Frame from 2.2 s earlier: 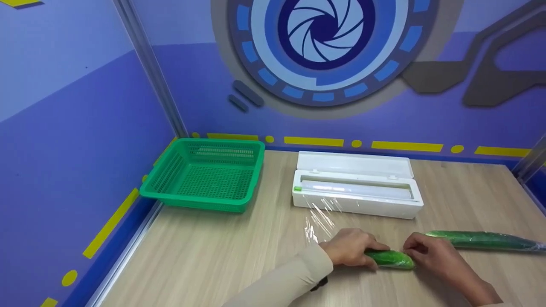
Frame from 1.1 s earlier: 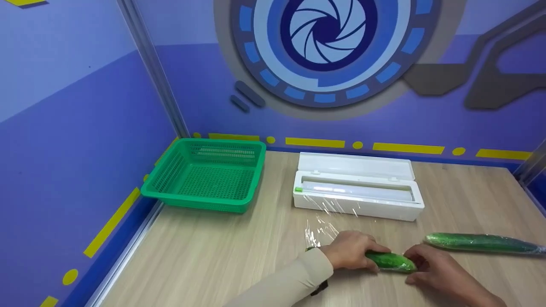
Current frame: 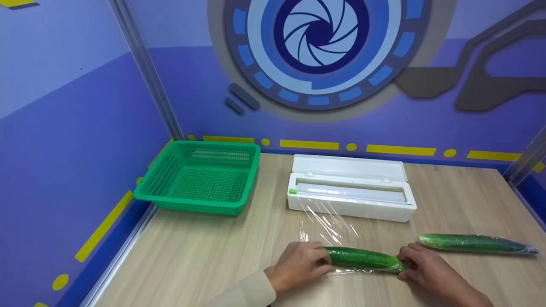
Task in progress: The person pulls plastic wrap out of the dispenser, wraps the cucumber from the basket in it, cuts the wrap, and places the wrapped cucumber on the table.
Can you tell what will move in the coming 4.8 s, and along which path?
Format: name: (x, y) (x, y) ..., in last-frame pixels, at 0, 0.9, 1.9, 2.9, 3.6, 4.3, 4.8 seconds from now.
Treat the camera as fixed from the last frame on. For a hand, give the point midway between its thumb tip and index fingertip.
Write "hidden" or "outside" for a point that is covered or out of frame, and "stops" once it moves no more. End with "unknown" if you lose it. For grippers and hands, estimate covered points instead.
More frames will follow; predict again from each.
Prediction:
left hand: (335, 268) (308, 255) (309, 248) (312, 248) (315, 256) (313, 250) (314, 247)
right hand: (400, 275) (399, 274) (400, 274) (399, 274) (396, 270) (396, 258) (394, 256)

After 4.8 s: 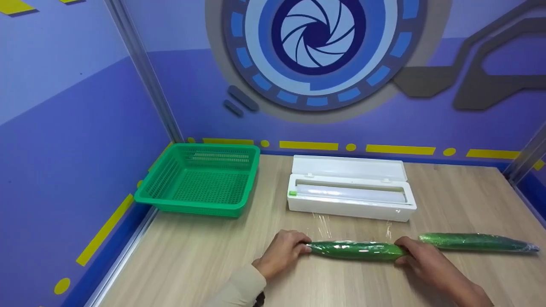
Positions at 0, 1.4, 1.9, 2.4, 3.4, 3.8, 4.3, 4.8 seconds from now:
green cucumber: (357, 250) (356, 244) (355, 245) (355, 243) (354, 243) (353, 241) stops

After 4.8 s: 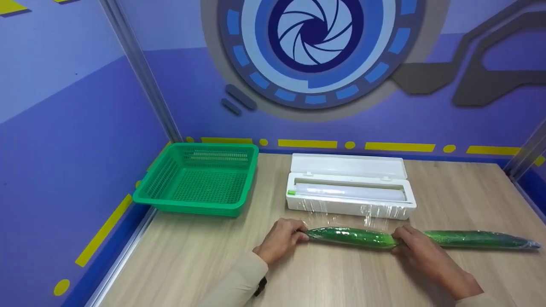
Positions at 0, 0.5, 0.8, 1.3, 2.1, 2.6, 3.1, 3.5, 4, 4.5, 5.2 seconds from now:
green cucumber: (353, 237) (354, 241) (354, 238) (352, 239) (351, 239) (351, 240) (350, 240) (349, 239) (348, 239) (342, 240) (342, 240)
clear plastic wrap sheet: (352, 218) (353, 220) (353, 219) (351, 219) (349, 219) (350, 220) (348, 220) (346, 220) (343, 221) (327, 225) (327, 225)
left hand: (311, 238) (311, 244) (311, 239) (308, 237) (296, 195) stops
right hand: (394, 247) (393, 252) (390, 247) (388, 247) (389, 249) (390, 250) (390, 250) (389, 247) (387, 234) (374, 217) (326, 199)

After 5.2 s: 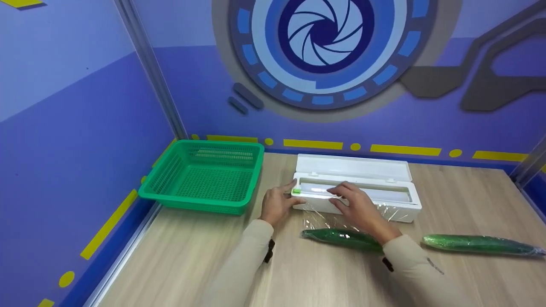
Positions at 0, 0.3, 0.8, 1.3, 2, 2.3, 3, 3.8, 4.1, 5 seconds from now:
small green slide cutter: (296, 190) (296, 190) (296, 190) (296, 190) (296, 191) (296, 191) (304, 191) (319, 194) (329, 194) (349, 196)
right hand: (331, 200) (322, 197) (311, 194) (304, 196) (301, 195) (300, 194) (308, 195) (322, 197) (331, 198) (352, 200)

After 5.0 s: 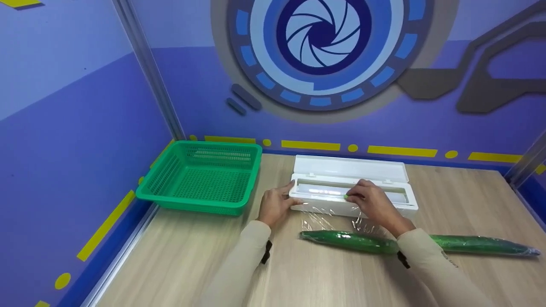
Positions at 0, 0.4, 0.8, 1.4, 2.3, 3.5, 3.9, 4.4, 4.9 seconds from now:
small green slide cutter: (346, 197) (348, 197) (349, 197) (352, 198) (372, 199) (399, 202) (402, 202) (408, 203) (412, 204)
right hand: (349, 201) (351, 201) (352, 201) (355, 201) (375, 204) (401, 207) (405, 207) (412, 207) (405, 210)

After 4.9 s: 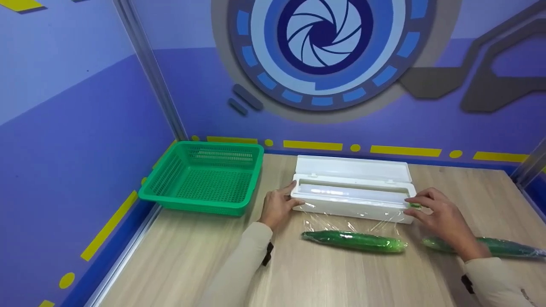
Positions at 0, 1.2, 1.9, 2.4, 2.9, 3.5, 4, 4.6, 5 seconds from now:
clear plastic wrap sheet: (353, 223) (354, 221) (355, 228) (355, 238) (355, 249) (354, 251) (353, 251) (355, 250) (355, 247)
left hand: (302, 194) (306, 204) (306, 214) (305, 228) (309, 237) (308, 245) (310, 237) (316, 244) (314, 239)
right hand: (408, 210) (408, 215) (412, 223) (419, 241) (413, 256) (397, 251) (403, 237) (394, 254) (394, 250)

